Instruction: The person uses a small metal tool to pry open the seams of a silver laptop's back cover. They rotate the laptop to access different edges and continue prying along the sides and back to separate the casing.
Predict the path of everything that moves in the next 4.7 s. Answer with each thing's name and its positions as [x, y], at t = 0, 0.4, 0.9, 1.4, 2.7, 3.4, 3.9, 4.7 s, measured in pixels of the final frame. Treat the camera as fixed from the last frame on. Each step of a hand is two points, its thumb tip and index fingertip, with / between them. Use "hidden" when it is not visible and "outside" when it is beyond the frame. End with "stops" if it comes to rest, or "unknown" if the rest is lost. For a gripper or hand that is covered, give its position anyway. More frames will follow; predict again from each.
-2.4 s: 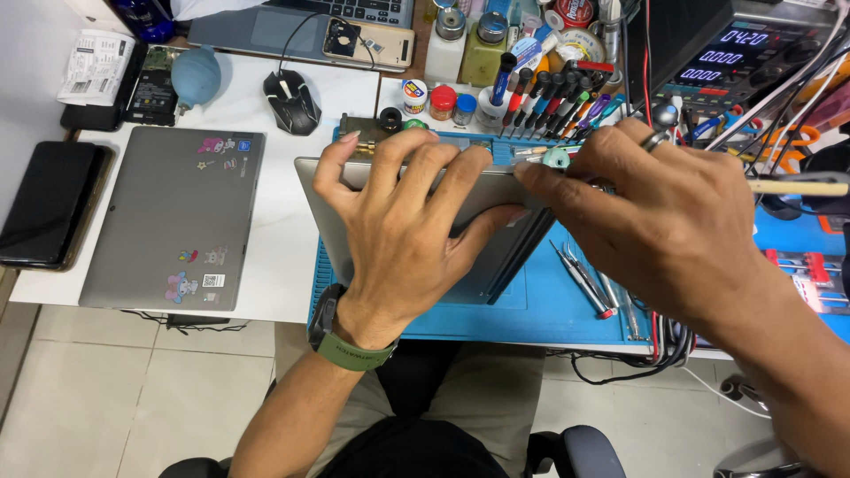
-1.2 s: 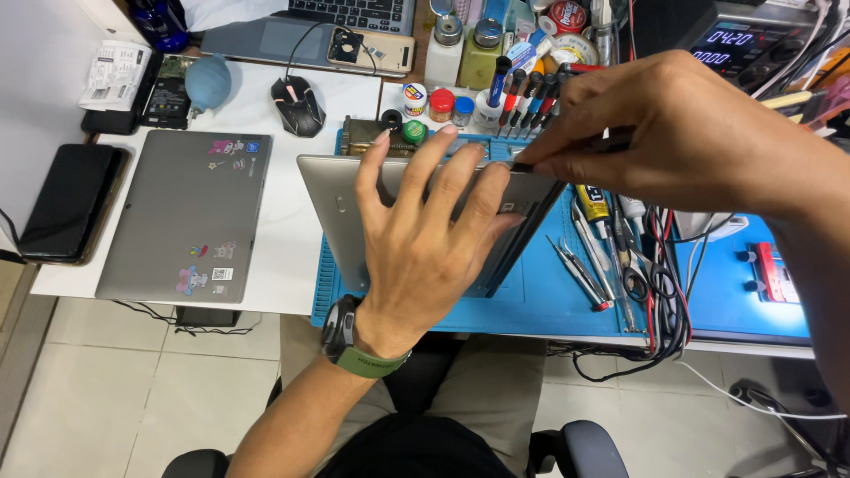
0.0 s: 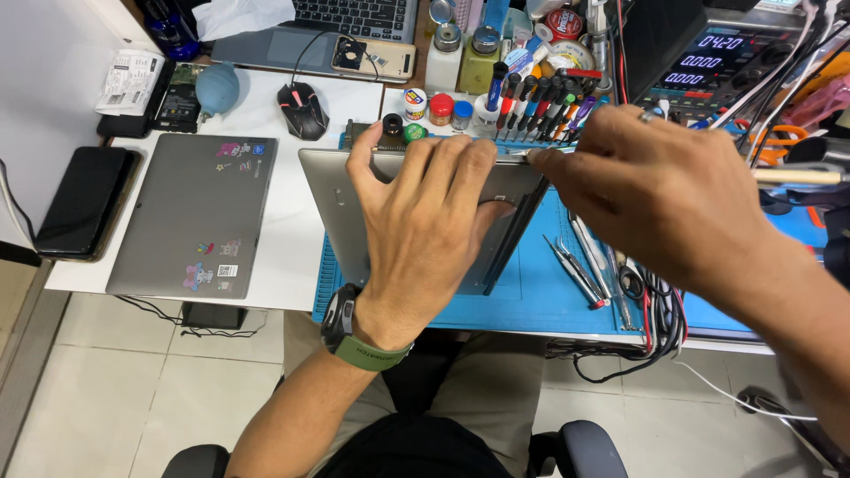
silver laptop base: [428, 219] [428, 220] [430, 223] [427, 227] [417, 218] [411, 225] [377, 230] [372, 238]
cream-handled craft knife: [704, 170] [714, 173] [675, 149] [648, 175] [585, 144] [567, 179] [503, 183] [468, 193]
left hand: [504, 192]/[487, 150] [509, 194]/[486, 151] [509, 200]/[488, 158] [476, 199]/[436, 179] [442, 192]/[387, 162] [422, 204]/[375, 151] [382, 198]/[305, 140] [369, 177]/[313, 161]
right hand: [566, 163]/[545, 165] [566, 161]/[546, 161] [565, 170]/[550, 161] [514, 155]/[486, 158] [472, 159]/[460, 153] [455, 170]/[433, 168] [374, 161]/[353, 156] [344, 183]/[327, 164]

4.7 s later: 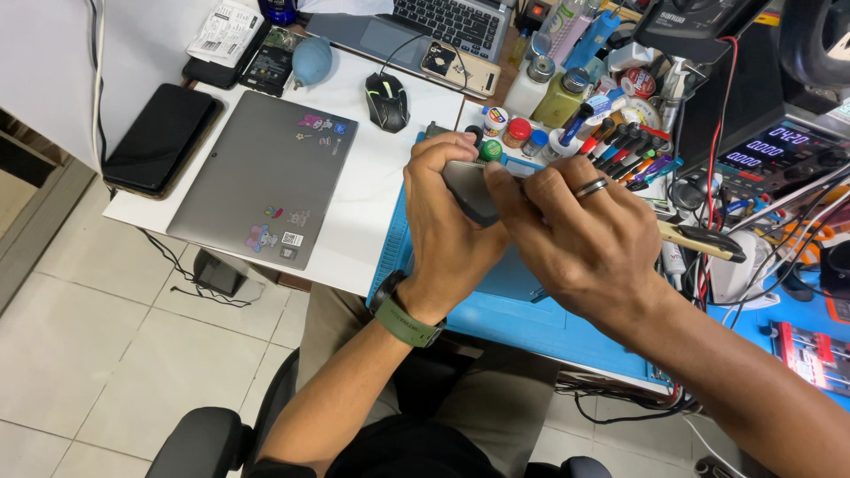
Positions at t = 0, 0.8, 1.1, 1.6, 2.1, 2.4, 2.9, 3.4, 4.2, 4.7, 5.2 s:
silver laptop base: [502, 242] [499, 244] [506, 244] [508, 249] [507, 246] [509, 244] [515, 240] [520, 248] [520, 249] [528, 248] [534, 247]
cream-handled craft knife: [644, 223] [659, 237] [666, 245] [667, 251] [671, 257] [668, 240] [708, 261] [713, 264] [734, 281] [734, 255] [732, 223]
left hand: [510, 185]/[469, 158] [522, 196]/[465, 168] [532, 203]/[467, 166] [527, 202]/[467, 174] [531, 206]/[465, 174] [540, 210]/[469, 165] [549, 204]/[472, 159] [550, 221]/[472, 167] [547, 224]/[470, 179] [554, 220]/[528, 183] [593, 233]/[549, 203]
right hand: [513, 187]/[494, 165] [523, 207]/[502, 181] [538, 196]/[517, 184] [549, 212]/[512, 190] [537, 214]/[521, 188] [540, 197]/[523, 191] [588, 202]/[565, 190] [592, 201]/[565, 204] [603, 212]/[587, 225] [591, 212]/[589, 220] [593, 208]/[588, 211]

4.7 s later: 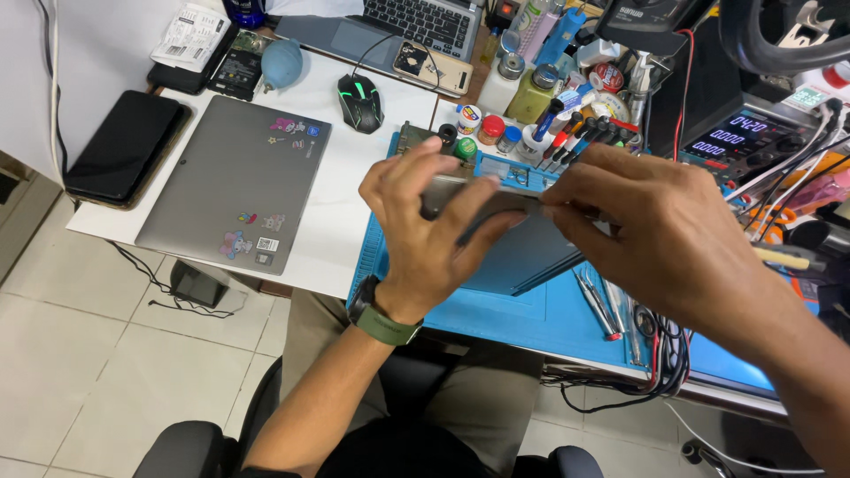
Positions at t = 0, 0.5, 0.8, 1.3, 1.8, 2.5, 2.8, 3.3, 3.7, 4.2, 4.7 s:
silver laptop base: [498, 242] [503, 240] [501, 240] [512, 240] [517, 242] [529, 245] [520, 237] [518, 237] [510, 233] [515, 236] [529, 234]
cream-handled craft knife: [691, 239] [690, 209] [698, 228] [723, 249] [742, 226] [797, 299] [775, 233] [732, 280] [720, 300] [790, 293] [797, 283]
left hand: [523, 213]/[495, 178] [559, 224]/[515, 196] [563, 218]/[516, 194] [561, 221]/[519, 204] [606, 231]/[559, 200] [609, 232]/[556, 210] [635, 253]/[588, 199] [632, 236]/[591, 200] [590, 241]/[589, 196] [632, 242]/[587, 200] [647, 261]/[586, 202]
right hand: [556, 204]/[555, 212] [560, 200]/[555, 203] [562, 197]/[548, 205] [593, 219]/[594, 220] [599, 217]/[599, 214] [655, 227]/[651, 247] [640, 214]/[640, 215] [699, 235]/[706, 240] [658, 225]/[654, 226] [698, 211]/[657, 219] [697, 211]/[661, 220]

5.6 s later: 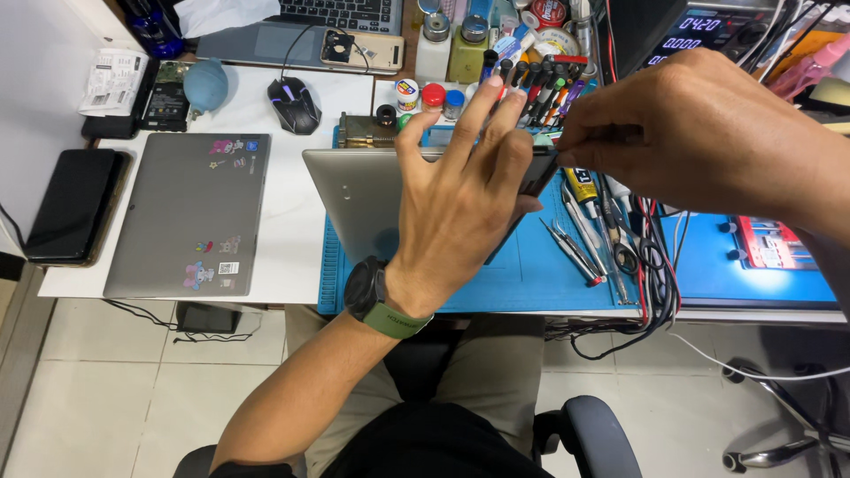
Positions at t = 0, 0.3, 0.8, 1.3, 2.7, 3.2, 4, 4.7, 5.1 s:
silver laptop base: [428, 207] [431, 205] [429, 206] [428, 209] [429, 211] [429, 216] [444, 209] [396, 333] [379, 340]
cream-handled craft knife: [704, 133] [638, 175] [548, 232] [547, 233] [565, 228] [567, 240] [562, 252] [475, 222] [415, 201]
left hand: [573, 201]/[518, 145] [577, 193]/[513, 138] [527, 188]/[510, 151] [522, 200]/[512, 150] [493, 189]/[513, 154] [524, 201]/[516, 160] [479, 195]/[448, 141] [422, 385]/[375, 373] [386, 398]/[372, 372]
right hand: [580, 152]/[568, 152] [612, 147]/[599, 155] [555, 179]/[566, 169] [558, 176]/[563, 176] [551, 179]/[562, 184] [556, 192]/[567, 191] [541, 185]/[549, 175] [333, 250]/[309, 234] [277, 295]/[254, 283]

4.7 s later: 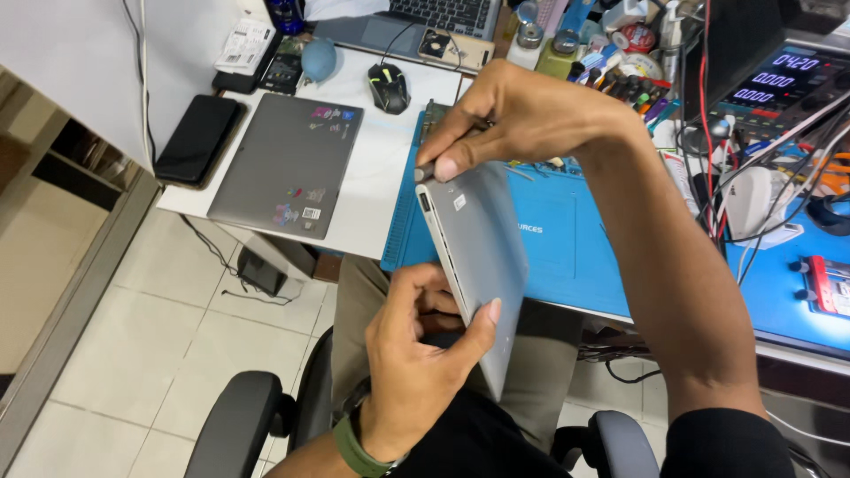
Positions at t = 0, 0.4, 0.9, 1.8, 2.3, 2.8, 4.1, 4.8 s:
silver laptop base: [481, 259] [459, 269] [478, 244] [493, 230] [501, 233] [503, 232] [507, 244] [503, 239]
cream-handled craft knife: [539, 217] [486, 186] [641, 265] stops
red circuit board holder: [834, 285] [834, 285] [834, 285] [834, 285] [834, 285] [834, 285] outside outside
left hand: [495, 308]/[457, 289] [453, 324]/[448, 296] [483, 258]/[457, 275] [482, 265]/[466, 270] [483, 257]/[458, 275] [501, 259]/[455, 263] [486, 238]/[444, 247] [486, 245]/[440, 254]
right hand: [443, 177]/[421, 164] [387, 206]/[364, 200] [559, 146]/[566, 116] [630, 223]/[634, 207] [631, 220]/[635, 204] [636, 222]/[645, 208] outside outside

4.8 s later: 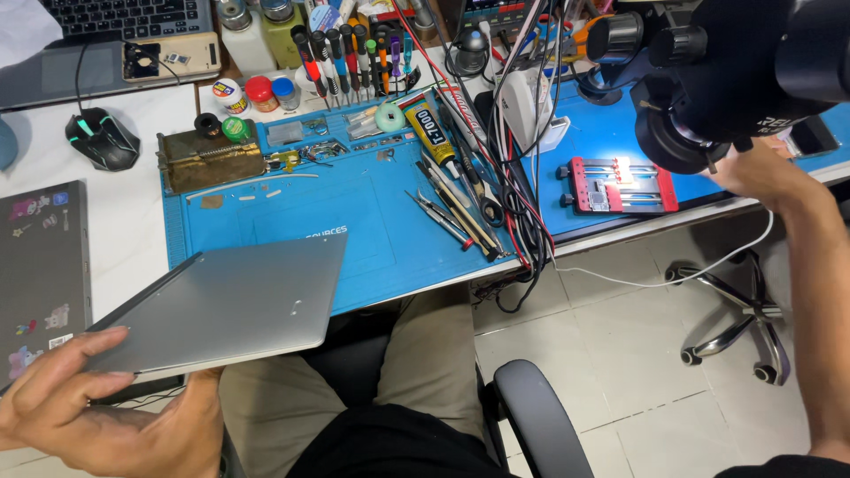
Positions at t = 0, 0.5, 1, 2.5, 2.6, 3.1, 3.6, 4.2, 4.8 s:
silver laptop base: [228, 305] [224, 303] [230, 303] [236, 305] [238, 298] [210, 302] [176, 315] [158, 303] [142, 302]
small thin metal pry tool: hidden hidden hidden hidden hidden [561, 215] [171, 346] [168, 338] [202, 335]
left hand: [215, 321]/[118, 387] [206, 318]/[107, 381] [221, 315]/[121, 384] [108, 381]/[143, 369] [127, 357]/[134, 362] [209, 323]/[151, 350] [200, 338]/[163, 363] [150, 321]/[158, 356] [105, 339]/[152, 360]
right hand: [668, 173]/[678, 132] [697, 126]/[695, 126] [671, 161]/[665, 155] [682, 142]/[693, 102] [745, 158]/[743, 152] [571, 216]/[584, 217] [182, 365]/[172, 346] [184, 338]/[171, 330] [226, 320]/[221, 334]

